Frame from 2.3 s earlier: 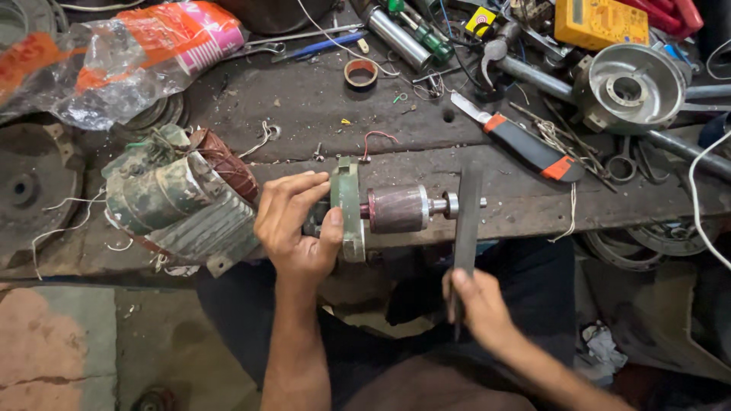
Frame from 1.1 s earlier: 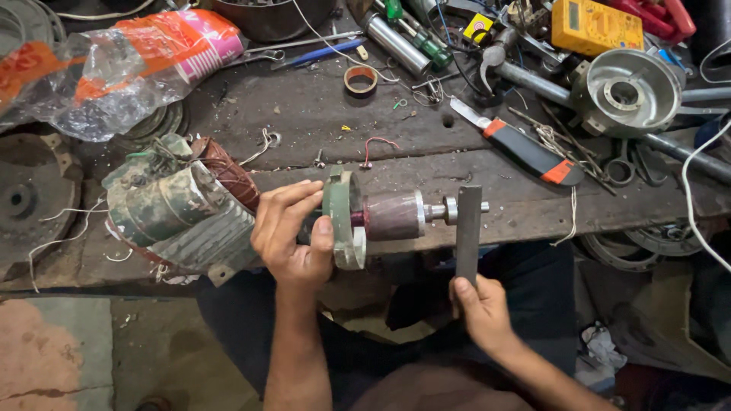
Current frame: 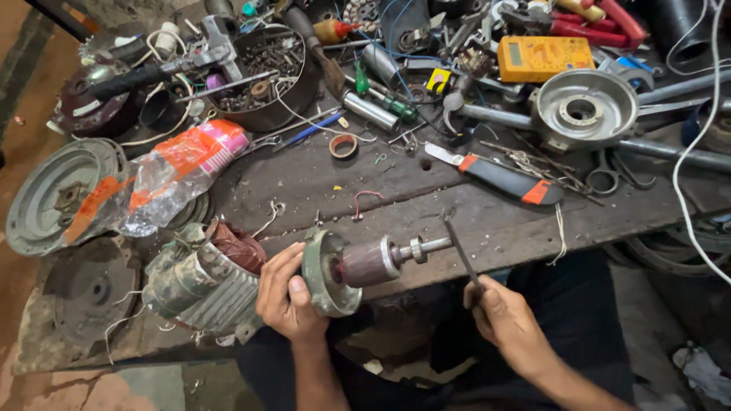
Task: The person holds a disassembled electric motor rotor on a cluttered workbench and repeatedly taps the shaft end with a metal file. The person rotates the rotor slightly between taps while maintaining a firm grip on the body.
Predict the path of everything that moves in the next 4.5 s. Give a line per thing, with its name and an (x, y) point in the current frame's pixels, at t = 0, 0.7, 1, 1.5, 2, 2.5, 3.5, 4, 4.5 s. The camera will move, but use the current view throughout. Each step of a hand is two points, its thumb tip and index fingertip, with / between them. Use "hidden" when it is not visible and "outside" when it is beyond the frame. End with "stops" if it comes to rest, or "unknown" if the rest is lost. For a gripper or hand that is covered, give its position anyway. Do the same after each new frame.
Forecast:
motor rotor with green end cover: (356, 266) (377, 252) (374, 257) (369, 254) (374, 256) stops
flat metal file: (471, 272) (467, 262) (470, 257) (477, 269) (465, 243) (474, 242) (475, 269) stops
left hand: (299, 274)/(302, 251) (327, 265)/(322, 243) (327, 269)/(321, 244) (320, 268)/(317, 248) (325, 268)/(320, 248) (333, 268)/(326, 249) (335, 264)/(326, 241) (337, 263)/(326, 240) (331, 262)/(322, 239)
right hand: (493, 290)/(471, 304) (473, 299)/(479, 259) (472, 303)/(473, 253) (490, 304)/(484, 271) (471, 289)/(472, 247) (473, 290)/(477, 239) (466, 300)/(472, 254) (466, 304)/(471, 256) (479, 307)/(482, 263)

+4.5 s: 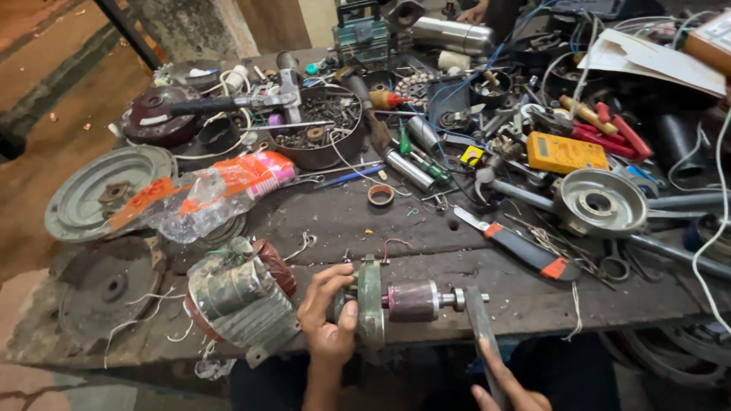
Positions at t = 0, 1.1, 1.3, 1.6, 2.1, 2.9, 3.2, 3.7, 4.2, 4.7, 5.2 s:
motor rotor with green end cover: (400, 303) (398, 298) (399, 306) (398, 311) (397, 335) (402, 328) (400, 298) (418, 296) (417, 306) (407, 309) (400, 308)
flat metal file: (484, 342) (480, 301) (517, 265) (519, 246) (511, 263) (513, 250) (504, 234) (518, 224) (528, 253) (519, 257) (502, 372)
left hand: (354, 302)/(349, 278) (346, 292)/(353, 272) (342, 294)/(352, 275) (341, 304)/(344, 279) (341, 337)/(338, 320) (352, 328)/(346, 310) (351, 293)/(349, 273) (384, 258)/(384, 246) (368, 294)/(366, 275) (348, 316)/(350, 290) (342, 317)/(342, 292)
right hand: (481, 378)/(489, 333) (478, 345)/(484, 292) (509, 312)/(513, 258) (510, 272)/(513, 228) (502, 295)/(508, 253) (498, 274)/(508, 238) (488, 249)/(491, 226) (501, 243)/(502, 239) (511, 274)/(516, 270) (514, 289)/(511, 281) outside/(520, 354)

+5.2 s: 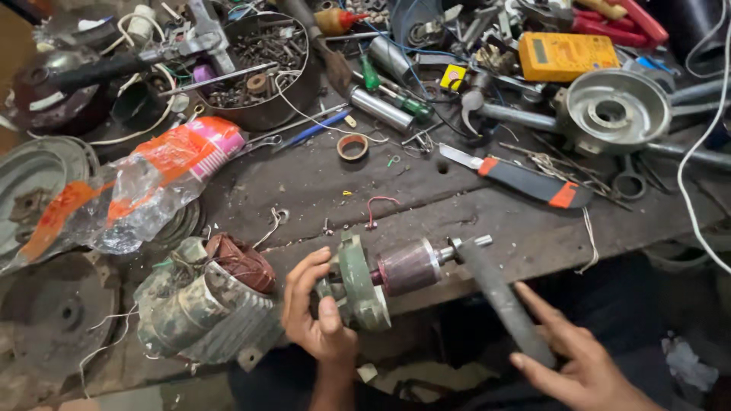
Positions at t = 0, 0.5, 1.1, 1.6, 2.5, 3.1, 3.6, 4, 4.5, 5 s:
motor rotor with green end cover: (393, 271) (389, 266) (385, 269) (384, 262) (394, 258) (395, 264) (392, 268) (393, 260) stops
flat metal file: (507, 306) (482, 272) (478, 281) (492, 258) (517, 265) (508, 301) (539, 300) (484, 261) (482, 254) (489, 266)
left hand: (330, 296)/(325, 265) (326, 290)/(320, 261) (325, 294)/(317, 263) (330, 290)/(315, 258) (340, 285)/(328, 254) (339, 289)/(331, 257) (331, 286)/(326, 249) (333, 280)/(335, 254) (343, 294)/(332, 263) (351, 296)/(335, 262)
right hand: (520, 359)/(524, 285) (479, 313)/(488, 253) (469, 321)/(484, 261) (487, 303)/(503, 240) (510, 306)/(521, 249) (513, 333)/(514, 280) (523, 339)/(558, 291) (480, 299)/(501, 244) (480, 287)/(493, 233) (480, 303)/(500, 241)

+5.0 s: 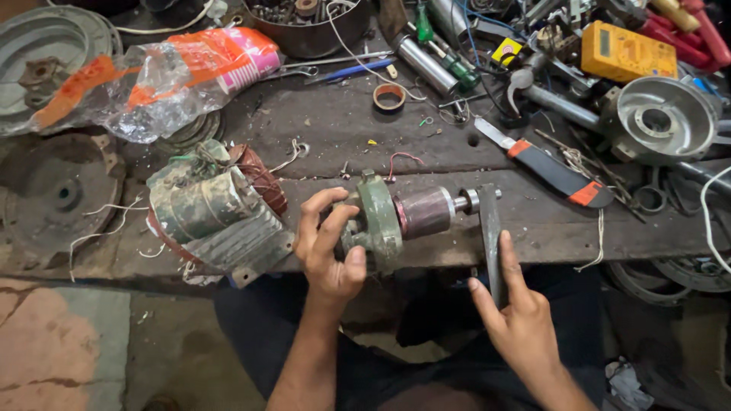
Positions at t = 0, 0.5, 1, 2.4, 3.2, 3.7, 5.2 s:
motor rotor with green end cover: (409, 215) (401, 221) (405, 220) (401, 223) (385, 218) (409, 224) (389, 223)
flat metal file: (492, 251) (489, 233) (488, 221) (485, 276) (479, 250) (489, 257) (502, 277)
left hand: (360, 243)/(351, 208) (339, 228)/(345, 202) (338, 231)/(350, 204) (342, 223)/(337, 202) (321, 216)/(323, 202) (351, 225)/(350, 210) (325, 228)/(326, 210)
right hand: (475, 284)/(511, 230) (471, 269)/(507, 216) (476, 261)/(509, 212) (471, 300)/(503, 248) (469, 278)/(496, 236) (485, 283)/(503, 242) (495, 303)/(518, 263)

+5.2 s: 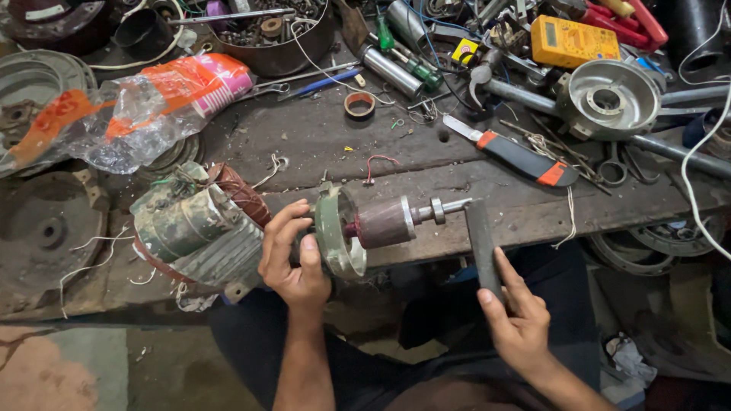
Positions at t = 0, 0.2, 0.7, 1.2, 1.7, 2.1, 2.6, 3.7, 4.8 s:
motor rotor with green end cover: (370, 225) (375, 224) (378, 225) (376, 225) (380, 221) (387, 218) (380, 219) (386, 227) (383, 229)
flat metal file: (487, 265) (466, 236) (468, 231) (461, 230) (468, 215) (465, 218) (464, 217) (492, 243) (488, 264)
left hand: (309, 237)/(308, 219) (317, 240)/(316, 222) (321, 241)/(319, 222) (316, 239)/(316, 220) (322, 236)/(321, 217) (331, 229)/(331, 210) (325, 230)/(324, 209) (331, 234)/(329, 214) (326, 247)/(327, 224)
right hand: (483, 291)/(500, 249) (472, 270)/(483, 226) (477, 265)/(485, 222) (466, 265)/(476, 221) (472, 253)/(482, 211) (461, 252)/(478, 209) (462, 253)/(478, 206) (487, 276)/(502, 234) (476, 284)/(496, 240)

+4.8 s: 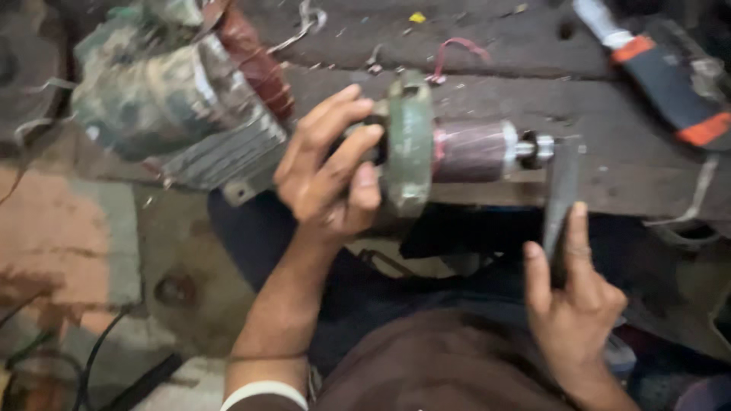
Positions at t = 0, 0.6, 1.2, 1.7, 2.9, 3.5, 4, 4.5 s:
motor rotor with green end cover: (451, 151) (443, 143) (438, 136) (418, 131) (421, 132) (422, 131) (420, 127) (418, 127)
flat metal file: (557, 217) (542, 179) (534, 142) (552, 193) (517, 190) (499, 255) (490, 165) (494, 149)
left hand: (365, 157)/(374, 125) (360, 153)/(364, 121) (352, 145)/(356, 113) (329, 142)/(334, 108) stops
right hand: (530, 235)/(583, 191) (519, 214)/(569, 168) (511, 185)/(563, 133) (529, 230)/(572, 172) (514, 217)/(519, 166) (492, 273)/(509, 229) (500, 193)/(472, 185) (508, 181)/(477, 190)

